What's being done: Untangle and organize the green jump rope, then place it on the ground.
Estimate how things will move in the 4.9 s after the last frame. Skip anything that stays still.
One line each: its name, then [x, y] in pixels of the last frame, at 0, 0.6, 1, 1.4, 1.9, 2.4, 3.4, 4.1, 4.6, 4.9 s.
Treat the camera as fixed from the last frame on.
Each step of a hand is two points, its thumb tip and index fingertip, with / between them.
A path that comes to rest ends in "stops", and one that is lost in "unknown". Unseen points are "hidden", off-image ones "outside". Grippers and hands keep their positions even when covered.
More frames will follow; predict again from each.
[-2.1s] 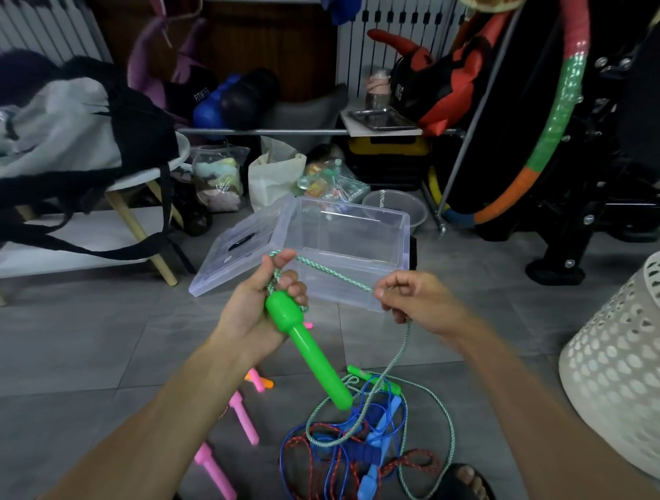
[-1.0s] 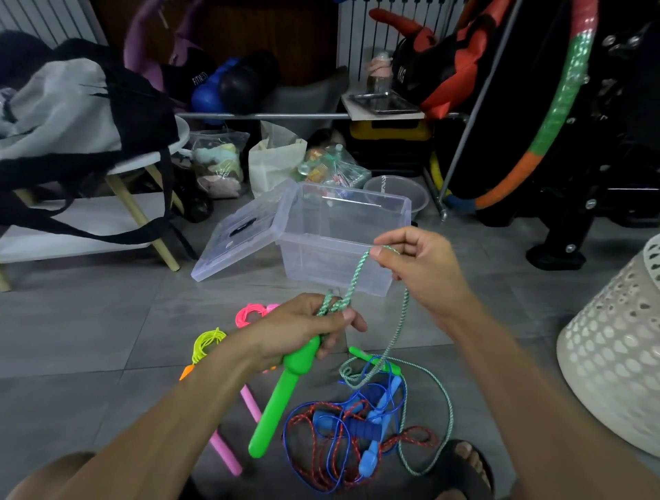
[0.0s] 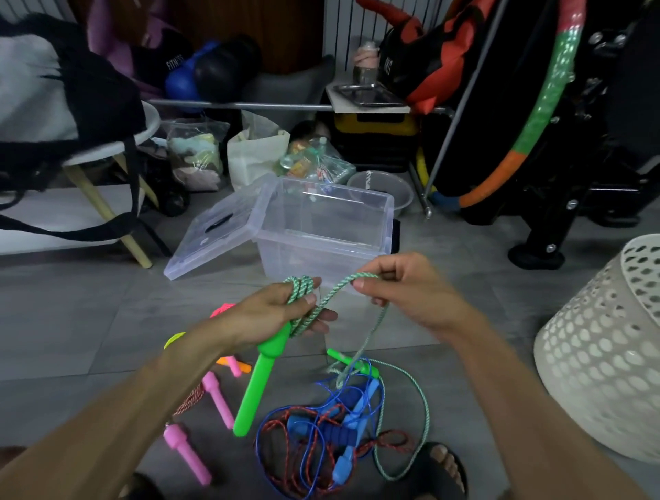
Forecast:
green jump rope: [300, 299] [254, 307] [246, 277] [272, 287] [244, 281] [251, 248] [256, 256] [213, 251] [272, 291] [280, 300]
left hand: [317, 297]/[326, 280] [257, 244]/[298, 239] [252, 229]/[264, 220] [296, 281]/[305, 282] [238, 210]/[258, 216] [270, 234]/[292, 201] [270, 273]/[302, 273] [208, 209]/[238, 194] [294, 318]/[284, 330] [306, 324]/[293, 332]
right hand: [349, 285]/[352, 287] [344, 280]/[347, 280] [290, 305]/[291, 310] [325, 258]/[321, 227] [354, 260]/[358, 248] [312, 288]/[313, 305] [341, 275]/[350, 264] [309, 300]/[310, 320] [309, 310]/[308, 305] [318, 287]/[333, 290]

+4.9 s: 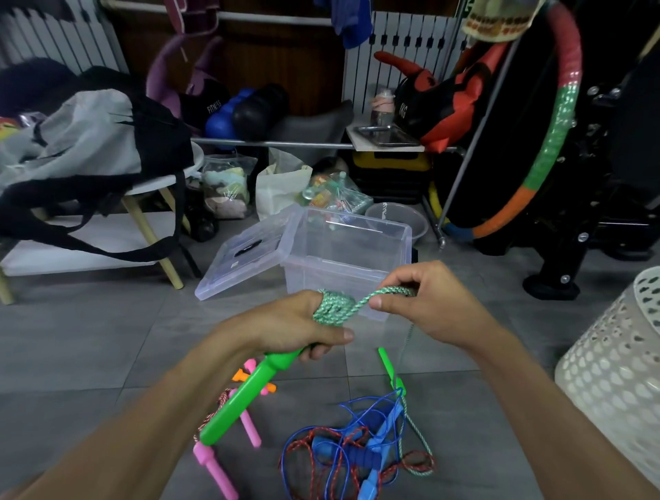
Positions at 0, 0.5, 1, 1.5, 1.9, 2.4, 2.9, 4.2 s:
green jump rope: [333, 309] [292, 284] [301, 276] [355, 316] [289, 282] [296, 276] [329, 293] [298, 281]
left hand: [355, 331]/[345, 337] [287, 234]/[309, 223] [316, 246]/[335, 270] [385, 325]/[373, 347] [286, 227]/[319, 228] [308, 252]/[315, 226] [354, 303]/[345, 338] [317, 261]/[337, 270]
right hand: [366, 300]/[378, 302] [396, 280]/[402, 282] [339, 308]/[348, 327] [389, 281]/[381, 274] [402, 297]/[404, 291] [363, 295]/[373, 325] [382, 297]/[373, 274] [349, 327]/[359, 332]

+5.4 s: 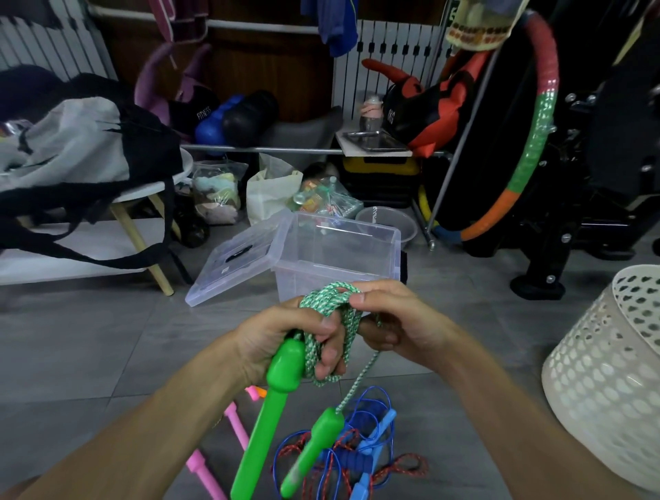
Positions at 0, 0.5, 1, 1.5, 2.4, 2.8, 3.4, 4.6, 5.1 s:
green jump rope: [328, 332] [335, 336] [346, 341] [336, 319] [337, 320] [341, 323] [341, 316] [334, 316] [356, 324]
left hand: [342, 336]/[325, 337] [331, 311]/[336, 320] [346, 331]/[347, 337] [327, 293]/[337, 301] [324, 289]/[331, 322] [332, 291]/[336, 320] [327, 291]/[341, 294] [321, 294]/[315, 309] [342, 299]/[347, 318]
right hand: [346, 302]/[336, 313] [327, 307]/[331, 313] [343, 324]/[353, 338] [363, 303]/[369, 323] [404, 270]/[405, 251] [403, 259]/[397, 271] [347, 292]/[336, 309] [411, 254]/[423, 226] [416, 273]/[418, 263]

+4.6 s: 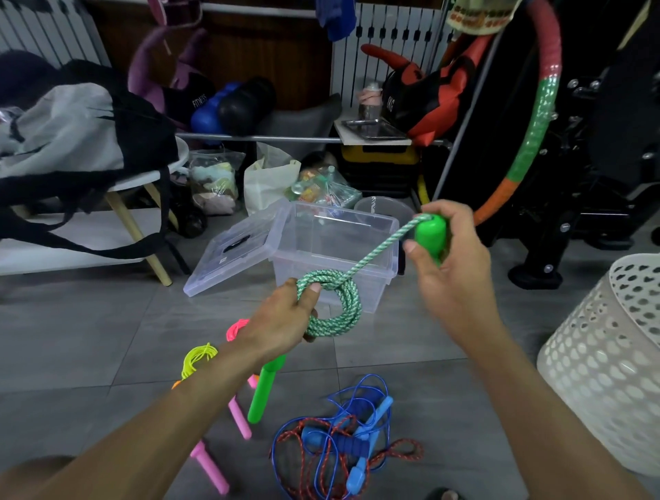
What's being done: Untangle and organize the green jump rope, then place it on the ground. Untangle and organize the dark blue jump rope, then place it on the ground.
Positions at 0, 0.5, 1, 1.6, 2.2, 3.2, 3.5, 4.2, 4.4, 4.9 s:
green jump rope: [330, 303] [353, 311] [336, 300] [315, 284] [297, 279] [302, 305] [289, 311] [295, 323] [294, 330] [294, 329]
left hand: [317, 282]/[312, 297] [338, 286]/[343, 305] [326, 276]/[334, 291] [304, 266]/[303, 277] [282, 254]/[292, 274] [297, 285]/[299, 300] [289, 317]/[291, 325] [299, 331]/[291, 345] [293, 340]/[285, 341] [298, 366]/[290, 365]
right hand: [407, 241]/[419, 212] [413, 261]/[415, 250] [356, 275]/[340, 278] [308, 319]/[310, 296] [345, 293]/[347, 262] [325, 279]/[317, 288] [307, 283]/[313, 299] [307, 318]/[311, 327] [305, 324]/[309, 331] [313, 330]/[318, 327]

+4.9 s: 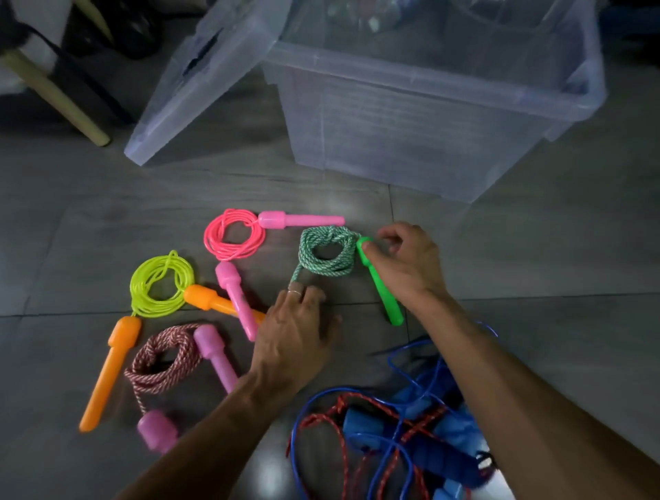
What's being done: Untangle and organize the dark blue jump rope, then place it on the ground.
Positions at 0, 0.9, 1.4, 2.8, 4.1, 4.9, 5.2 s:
green jump rope: [328, 252] [339, 282] stops
dark blue jump rope with red cord: [407, 445] [394, 451] outside hidden hidden hidden hidden
light blue jump rope with blue cord: [438, 407] [438, 407] outside hidden hidden hidden hidden
left hand: [335, 315]/[320, 306] [383, 444]/[371, 408] outside/[411, 456] unknown
right hand: [367, 241]/[376, 235] [437, 448]/[437, 423] outside/[555, 411] unknown

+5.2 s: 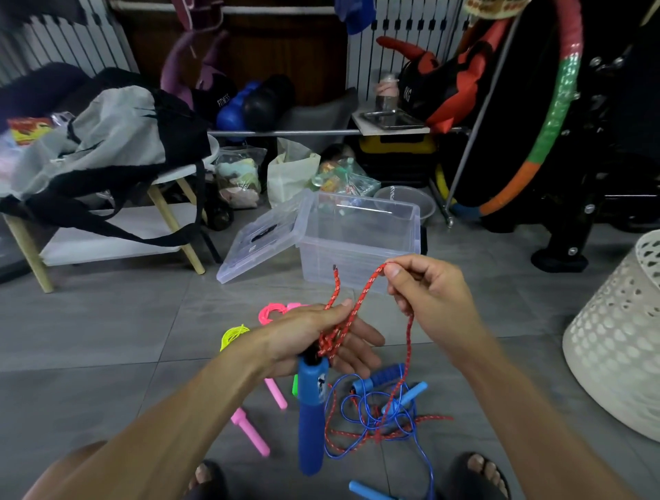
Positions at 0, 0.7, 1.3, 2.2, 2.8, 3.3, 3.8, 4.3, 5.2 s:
dark blue jump rope with red cord: [313, 392] [319, 353] [298, 353] [322, 349] [303, 370] [313, 378] [310, 364] [319, 357] [313, 389]
left hand: [356, 301]/[382, 345] [293, 250]/[318, 240] [323, 289]/[332, 278] [291, 246]/[313, 229] [331, 305]/[348, 301] [341, 275]/[345, 295] [303, 261]/[310, 274] [307, 258]/[324, 237] [346, 296]/[345, 309]
right hand: [384, 266]/[378, 274] [386, 299]/[386, 310] [363, 303]/[357, 313] [382, 272]/[380, 289] [355, 323]/[349, 320] [372, 298]/[386, 292] [411, 266]/[403, 281] [342, 322]/[372, 340] [387, 280]/[385, 278]

